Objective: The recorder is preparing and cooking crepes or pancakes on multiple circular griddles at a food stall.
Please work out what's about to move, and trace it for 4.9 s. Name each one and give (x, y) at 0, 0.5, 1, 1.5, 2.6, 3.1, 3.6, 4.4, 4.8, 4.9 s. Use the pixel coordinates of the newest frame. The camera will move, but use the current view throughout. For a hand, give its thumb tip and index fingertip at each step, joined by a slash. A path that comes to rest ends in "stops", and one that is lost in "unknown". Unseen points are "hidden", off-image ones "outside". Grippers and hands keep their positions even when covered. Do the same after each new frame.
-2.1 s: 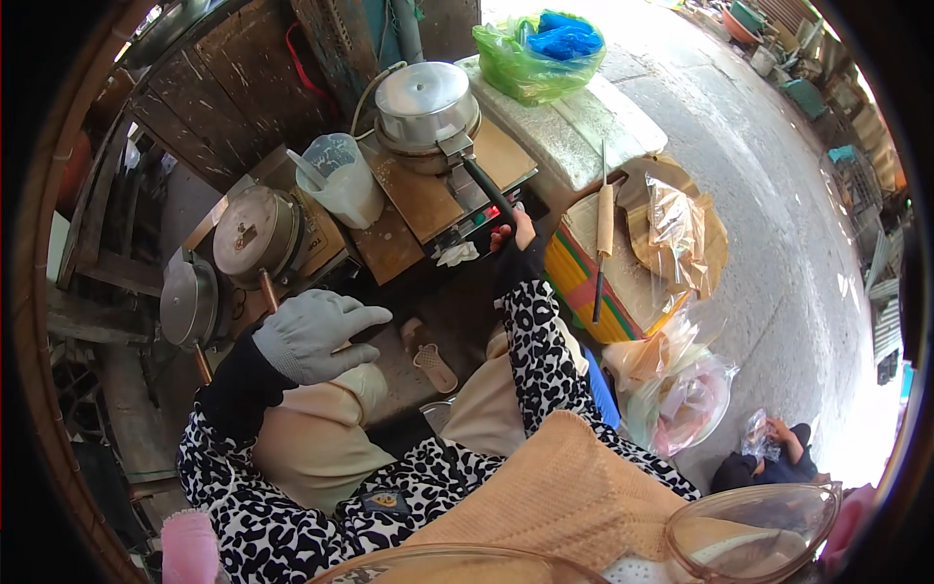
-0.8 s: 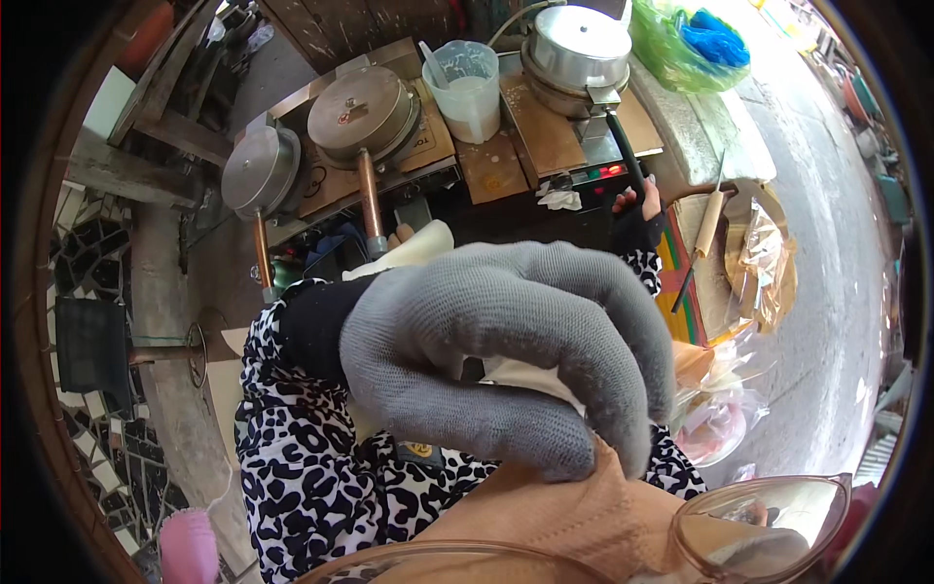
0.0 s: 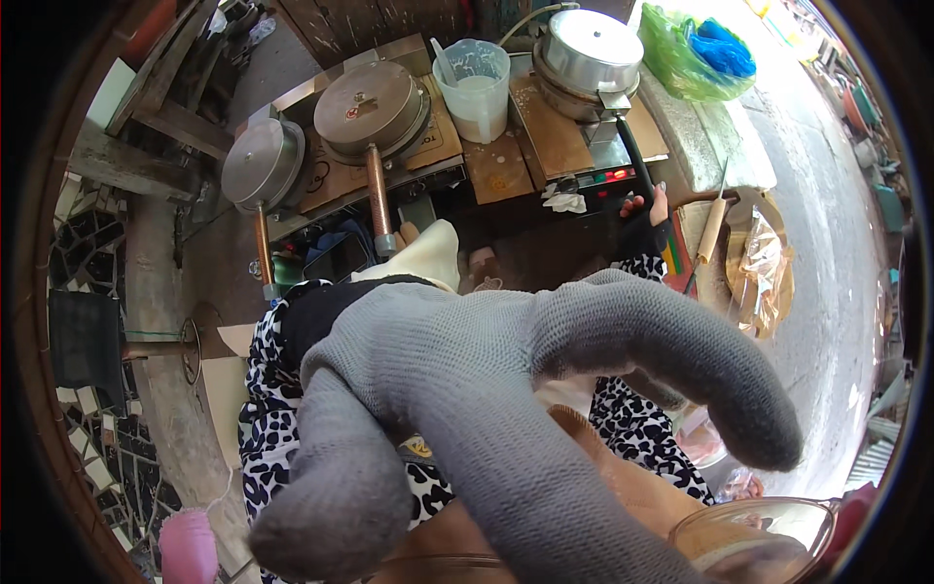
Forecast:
long metal rod with dark handle: (709, 244) (709, 244) (709, 244) (709, 244) (681, 341) (671, 389) (610, 215) (556, 129) stops
rolled golden crepe: (712, 229) (712, 229) (712, 229) (712, 229) (716, 252) stops
left hand: (329, 424)/(648, 533) (351, 393)/(688, 470) (503, 359)/(515, 332) (495, 349)/(522, 319) (442, 314)/(472, 280) (434, 317)/(462, 280) (451, 321)/(474, 285) (421, 336)/(457, 299) (431, 327)/(460, 292) (431, 327)/(460, 292)
right hand: (661, 181)/(643, 185) (661, 183)/(647, 186) (651, 182)/(641, 185) (592, 167)/(577, 176) (634, 434)/(632, 444) (639, 467)/(644, 469) (661, 324)/(669, 319) (583, 204)/(591, 202) (575, 201)/(587, 199) (576, 200)/(586, 199)

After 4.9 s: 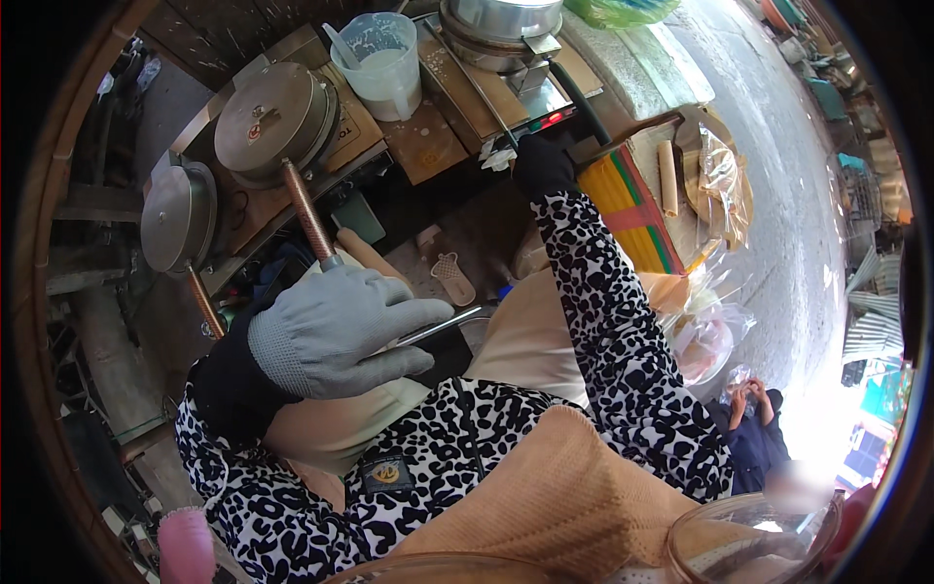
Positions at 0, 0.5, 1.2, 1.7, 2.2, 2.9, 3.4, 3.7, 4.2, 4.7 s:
long metal rod with dark handle: (474, 86) (478, 89) (480, 88) (496, 89) (550, 104) (486, 100) (494, 97) stops
crumpled white tissue: (496, 159) (496, 159) (496, 159) (496, 159) (496, 159) (496, 159) (510, 166) (461, 207) (435, 57) (436, 64)
left hand: (418, 358)/(435, 307) (421, 355)/(434, 304) (422, 351)/(434, 302) (424, 355)/(438, 302) (412, 356)/(444, 301) (439, 340)/(451, 287) (424, 347)/(433, 301) (414, 372)/(430, 317) (377, 370)/(416, 330) (390, 381)/(388, 332)
right hand: (514, 156)/(524, 152) (529, 144)/(533, 143) (517, 151)/(530, 145) (525, 151)/(537, 145) (660, 189)/(667, 195) (533, 197)/(528, 175) (520, 201)/(515, 173) (496, 220)/(490, 194) (429, 90)/(433, 67) (430, 95)/(435, 74)

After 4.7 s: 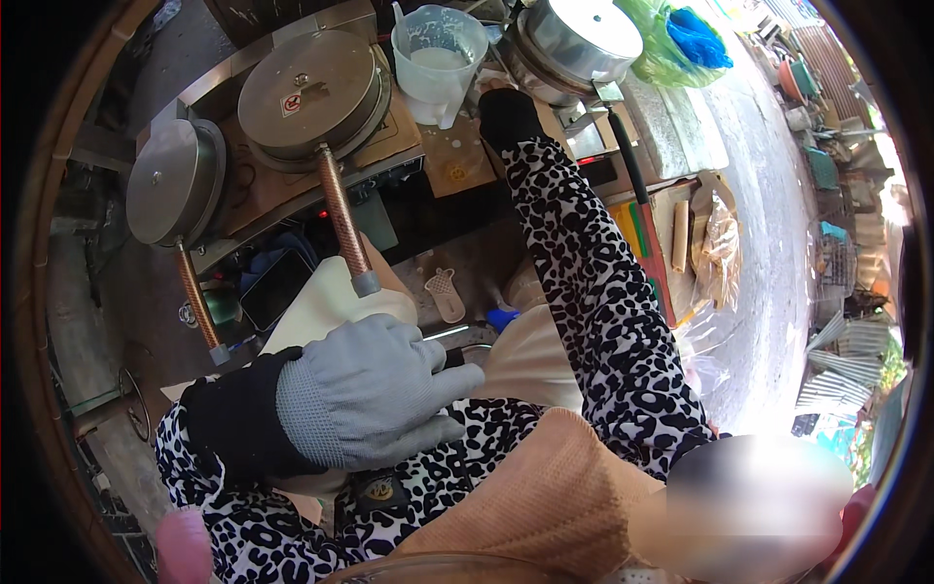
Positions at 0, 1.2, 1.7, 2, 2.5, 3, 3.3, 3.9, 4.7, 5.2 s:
crumpled white tissue: (489, 79) hidden (506, 115) (520, 120) (545, 129) (569, 139) (540, 106) (555, 147) (568, 189) (509, 195)
left hand: (454, 428)/(453, 377) (497, 188)/(502, 168) (487, 175)/(495, 157) (488, 118)/(508, 92) (468, 135)/(496, 94) (481, 131)/(493, 97) (482, 119)/(495, 99) (474, 129)/(495, 98) (476, 128)/(498, 97) (482, 128)/(504, 99)
right hand: (472, 108)/(482, 88) (467, 90)/(471, 73) (502, 141)/(502, 125) (498, 140)/(501, 125) (519, 222)/(521, 207) (552, 144)/(563, 132) (507, 126)/(526, 112) (565, 154)/(573, 143) (581, 182)/(580, 175) (506, 202)/(510, 205)

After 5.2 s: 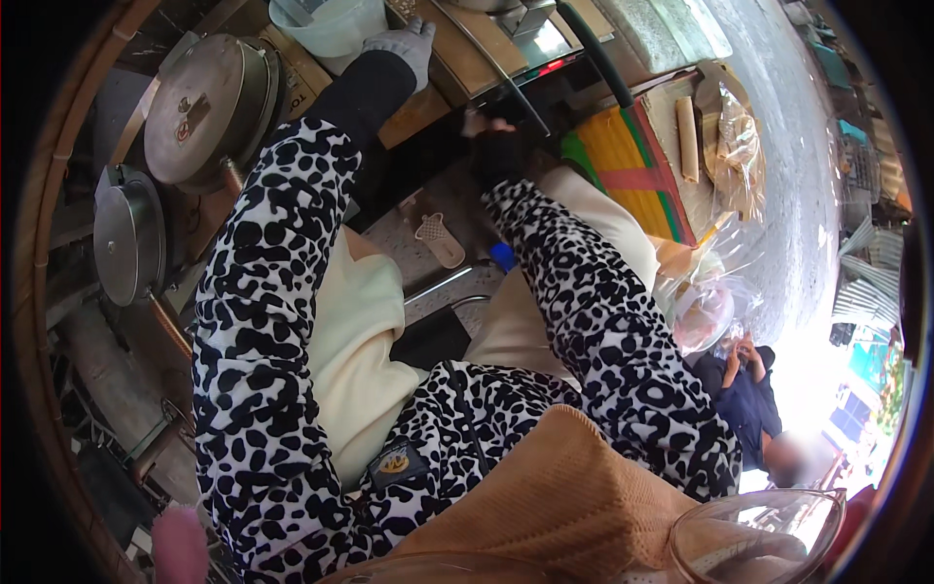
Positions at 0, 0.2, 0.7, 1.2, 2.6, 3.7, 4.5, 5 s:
crumpled white tissue: (471, 121) (373, 212) (359, 165) (356, 141) (447, 129) (596, 91) (374, 164) (342, 156)
left hand: (410, 61)/(429, 21) (398, 60)/(427, 20) (191, 429)/(158, 375) (242, 441)/(226, 382) (256, 437)/(233, 379) (259, 410)/(251, 349) (285, 436)/(262, 377) (289, 454)/(267, 393)
right hand: (472, 129)/(478, 131) (408, 193)/(409, 186) (380, 165)/(381, 154) (349, 155)/(357, 132) (459, 145)/(452, 124) (604, 86)/(598, 77) (380, 168)/(376, 152) (358, 167)/(353, 148)

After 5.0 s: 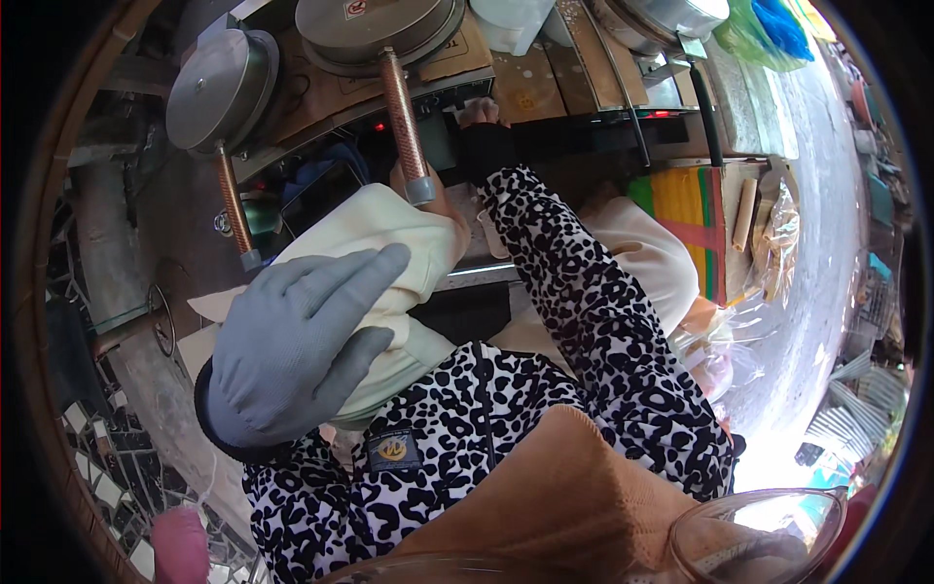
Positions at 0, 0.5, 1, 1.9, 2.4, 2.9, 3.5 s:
large round griddle lid with sticker and copper handle: (374, 12) (374, 12) (374, 12) (374, 12) outside outside outside
small round silver griddle lid with copper handle: (213, 88) (213, 88) (203, 93) (191, 108) stops
left hand: (363, 341)/(394, 253) (400, 343)/(438, 264) (219, 234)/(218, 216) (259, 194)/(243, 175) (254, 14)/outside (408, 138)/(435, 123) (429, 152)/(440, 151)
right hand: (464, 130)/(465, 112) (483, 172)/(477, 153) unknown

